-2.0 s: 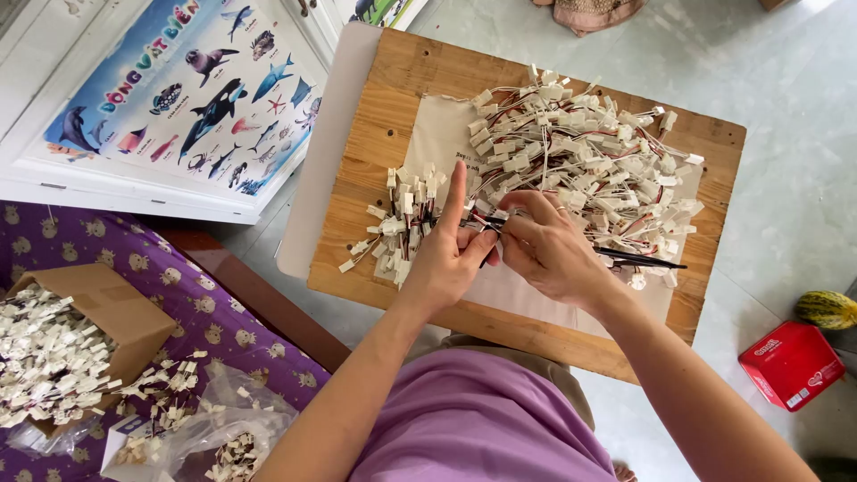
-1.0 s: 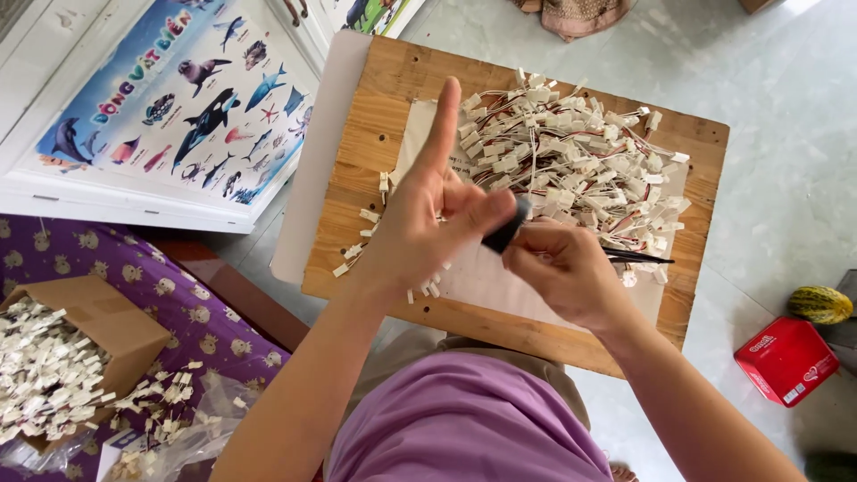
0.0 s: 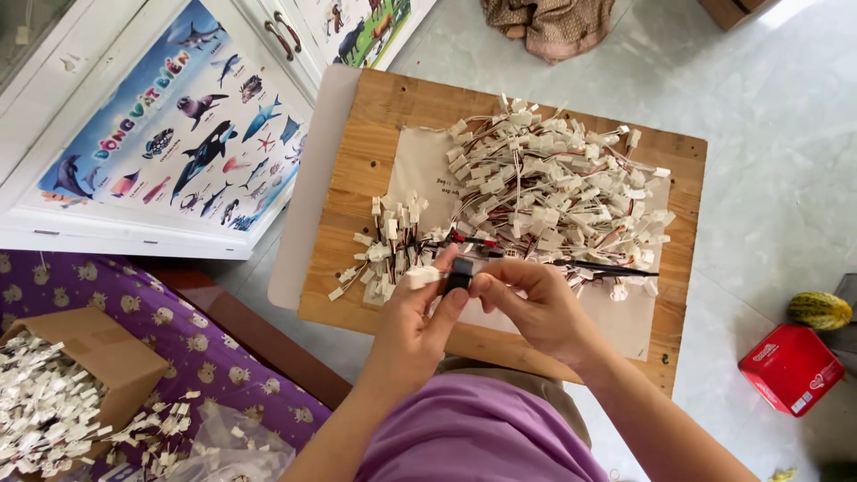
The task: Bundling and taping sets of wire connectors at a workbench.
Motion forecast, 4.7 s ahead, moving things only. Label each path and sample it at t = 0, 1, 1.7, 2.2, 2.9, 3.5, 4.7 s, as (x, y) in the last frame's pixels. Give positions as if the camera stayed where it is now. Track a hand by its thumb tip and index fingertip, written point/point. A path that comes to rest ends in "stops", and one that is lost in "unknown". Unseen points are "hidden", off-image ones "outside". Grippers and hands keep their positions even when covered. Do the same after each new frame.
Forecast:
black tape roll: (459, 276) (426, 237) (375, 217) (491, 178) (427, 210) (421, 235) (473, 259)
short wire with white connectors: (466, 274) (461, 265) (405, 255) hidden hidden hidden hidden
short wire with white connectors: hidden hidden hidden (527, 189) (470, 219) (465, 237) (476, 254)
left hand: (461, 293)/(453, 249) (448, 243)/(441, 226) (406, 223)/(372, 203) (536, 189)/(500, 163) (463, 215)/(442, 194) (418, 239)/(418, 215) (415, 198)/(439, 189)
right hand: (483, 282)/(472, 283) (471, 269)/(459, 263) (506, 149)/(524, 148) (530, 210)/(530, 189) (483, 230)/(477, 226) (487, 258)/(490, 259) (486, 271)/(488, 270)

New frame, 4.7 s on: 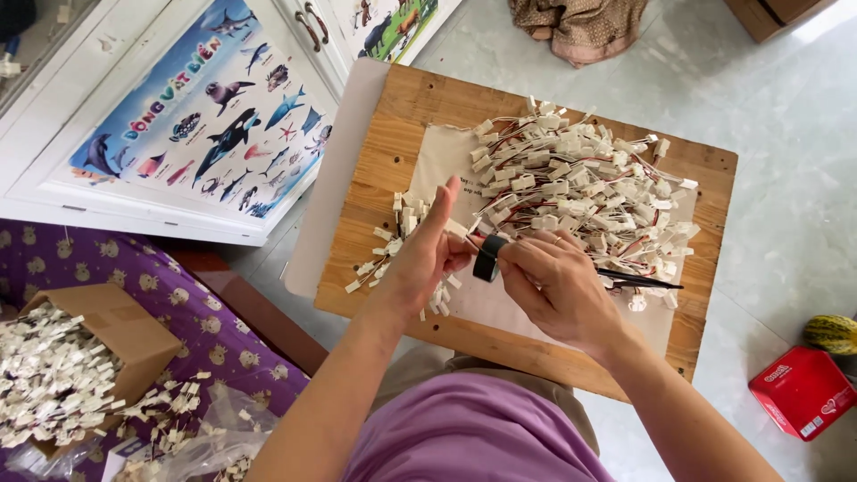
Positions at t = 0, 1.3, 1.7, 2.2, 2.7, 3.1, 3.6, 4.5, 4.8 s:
black tape roll: (489, 257) (500, 254) (489, 273) (468, 284) (435, 249) (437, 234) (394, 205) (430, 211) (426, 223)
short wire with white connectors: (493, 252) (513, 262) (494, 250) (491, 266) (479, 269) (477, 268) (423, 247) hidden hidden
left hand: (436, 192)/(457, 184) (473, 198)/(470, 154) (483, 289)/(444, 237) (486, 279)/(483, 264) (449, 256)/(453, 249) (467, 243)/(444, 217) (429, 213)/(392, 191) (458, 223)/(434, 197) (454, 226)/(436, 203)
right hand: (503, 270)/(505, 269) (506, 287)/(508, 302) (517, 255)/(509, 268) (494, 269)/(496, 257) (488, 275)/(483, 269) (474, 273)/(468, 270) (477, 215)/(481, 213) (495, 249)/(493, 242) (494, 256)/(495, 257)

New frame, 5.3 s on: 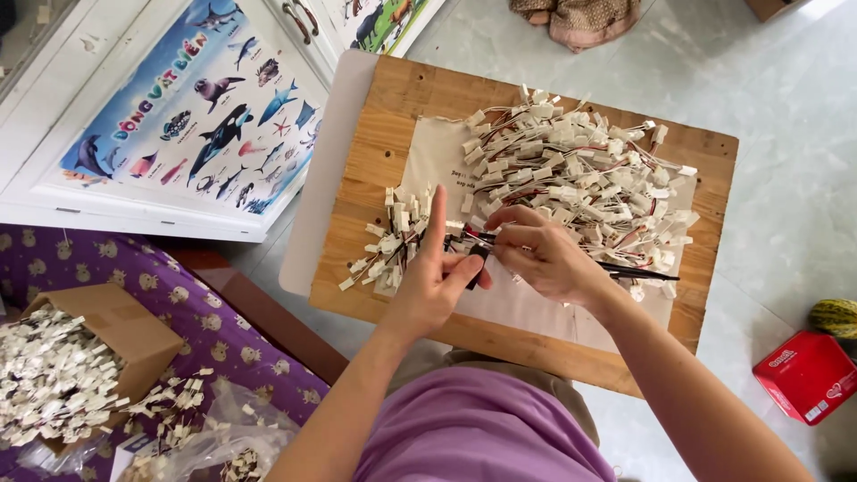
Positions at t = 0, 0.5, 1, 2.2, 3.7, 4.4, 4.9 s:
black tape roll: (477, 262) (476, 240) (494, 235) (492, 282) (429, 231) (461, 194) (435, 221)
short wire with white connectors: (487, 242) (492, 231) (500, 257) (495, 263) (464, 254) hidden hidden
short wire with white connectors: hidden hidden hidden hidden hidden (501, 204) (482, 239)
left hand: (477, 263)/(440, 190) (491, 231)/(449, 169) (442, 171)/(444, 149) (482, 285)/(472, 233) (466, 238)/(440, 213) (499, 204)/(472, 183) (461, 232)/(446, 202)
right hand: (498, 250)/(494, 252) (499, 254)/(489, 254) (508, 276)/(509, 281) (501, 278)/(506, 289) (463, 274)/(457, 271) (510, 217)/(505, 211) (497, 249)/(499, 243)

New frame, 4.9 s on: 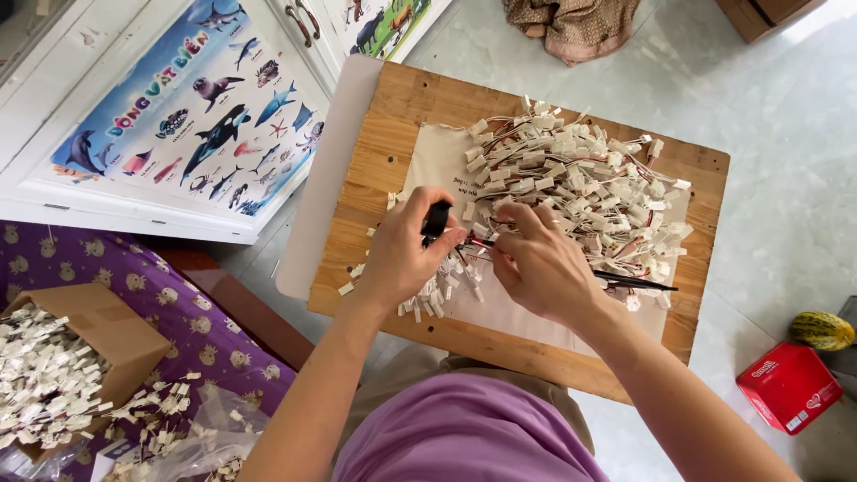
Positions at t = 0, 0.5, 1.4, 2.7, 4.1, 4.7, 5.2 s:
black tape roll: (435, 221) (488, 256) (495, 245) (496, 263) (444, 231) (385, 199) (483, 210)
short wire with white connectors: (482, 240) (495, 238) (490, 256) (495, 253) (486, 264) (416, 243) hidden
left hand: (462, 233)/(447, 202) (491, 255)/(454, 184) (428, 187)/(442, 166) (492, 283)/(432, 210) (474, 241)/(458, 217) (418, 205)/(393, 192) (517, 210)/(497, 195)
right hand: (497, 250)/(498, 245) (504, 259)/(503, 265) (506, 275)/(503, 266) (526, 266)/(513, 269) (484, 268)/(479, 266) (601, 195)/(601, 183) (623, 198)/(623, 175)

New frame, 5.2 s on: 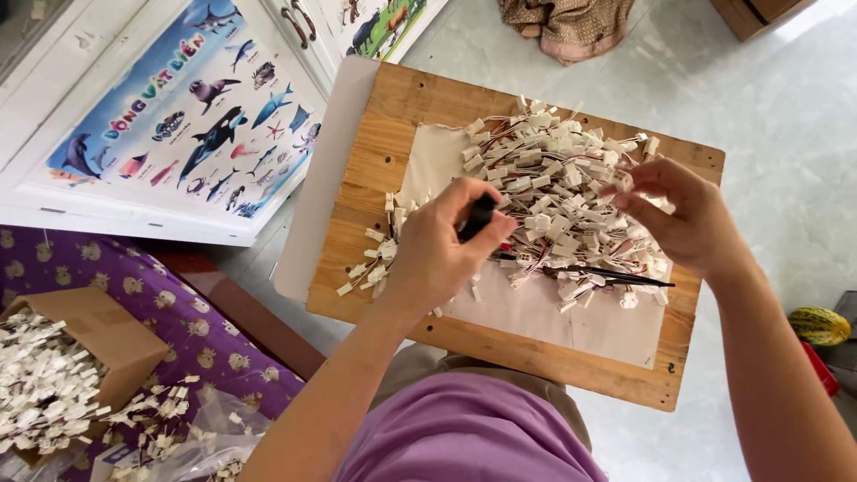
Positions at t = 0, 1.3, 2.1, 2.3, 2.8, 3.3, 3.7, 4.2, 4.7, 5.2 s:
black tape roll: (478, 216) (481, 260) (481, 259) (496, 234) (490, 270) (499, 269) (480, 289) (470, 313) (432, 248) (438, 235)
short wire with white connectors: (619, 187) (489, 245) (486, 258) (503, 265) (498, 265) (504, 248) (495, 275) (486, 284) (484, 279) (481, 270)
left hand: (512, 216)/(492, 200) (483, 258)/(446, 187) (424, 195)/(438, 180) (472, 194)/(449, 134) (439, 227)/(438, 198) (479, 294)/(447, 227) (485, 298)/(495, 274) (477, 281)/(481, 284) (462, 257)/(447, 232) (471, 247)/(447, 220)
right hand: (616, 202)/(616, 179) (495, 260)/(493, 262) (500, 269)/(496, 263) (504, 278)/(511, 288) (518, 267)/(511, 284) (529, 250)/(516, 264) (496, 275)/(492, 270) (499, 286)/(490, 276) (490, 276)/(476, 266) (470, 279)/(458, 285)

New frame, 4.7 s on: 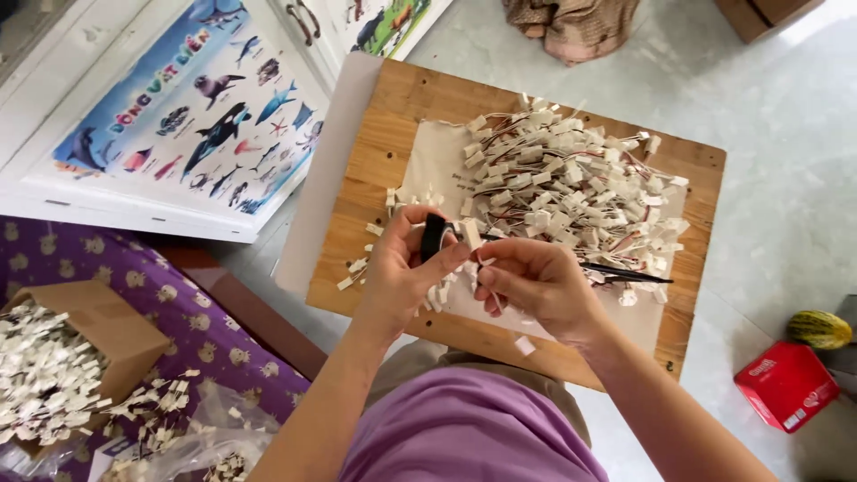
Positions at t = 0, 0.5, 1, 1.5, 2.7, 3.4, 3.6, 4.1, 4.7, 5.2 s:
black tape roll: (433, 238) (439, 225) (386, 196) (443, 191) (490, 254) (478, 244) (493, 243) (524, 252) (499, 270) (458, 281)
short wire with white connectors: (485, 270) (481, 261) (415, 239) hidden hidden hidden hidden hidden hidden hidden
short wire with white connectors: hidden hidden hidden (479, 195) (496, 236) (498, 233) (504, 239) (529, 237) (503, 252) (481, 258)
left hand: (463, 247)/(448, 223) (472, 237)/(448, 210) (418, 207)/(379, 180) (476, 202)/(443, 175) (491, 259)/(448, 186) (489, 233)/(447, 177) (457, 211)/(434, 178) (513, 260)/(445, 132) (494, 293)/(419, 197) (478, 275)/(479, 229)
right hand: (490, 267)/(476, 257) (470, 271)/(459, 276) (477, 188)/(462, 181) (488, 204)/(484, 200) (507, 253)/(501, 258) (502, 257)/(492, 245) (512, 247)/(508, 249) (522, 248)/(514, 255) (527, 260)/(513, 269) (479, 265)/(478, 249)

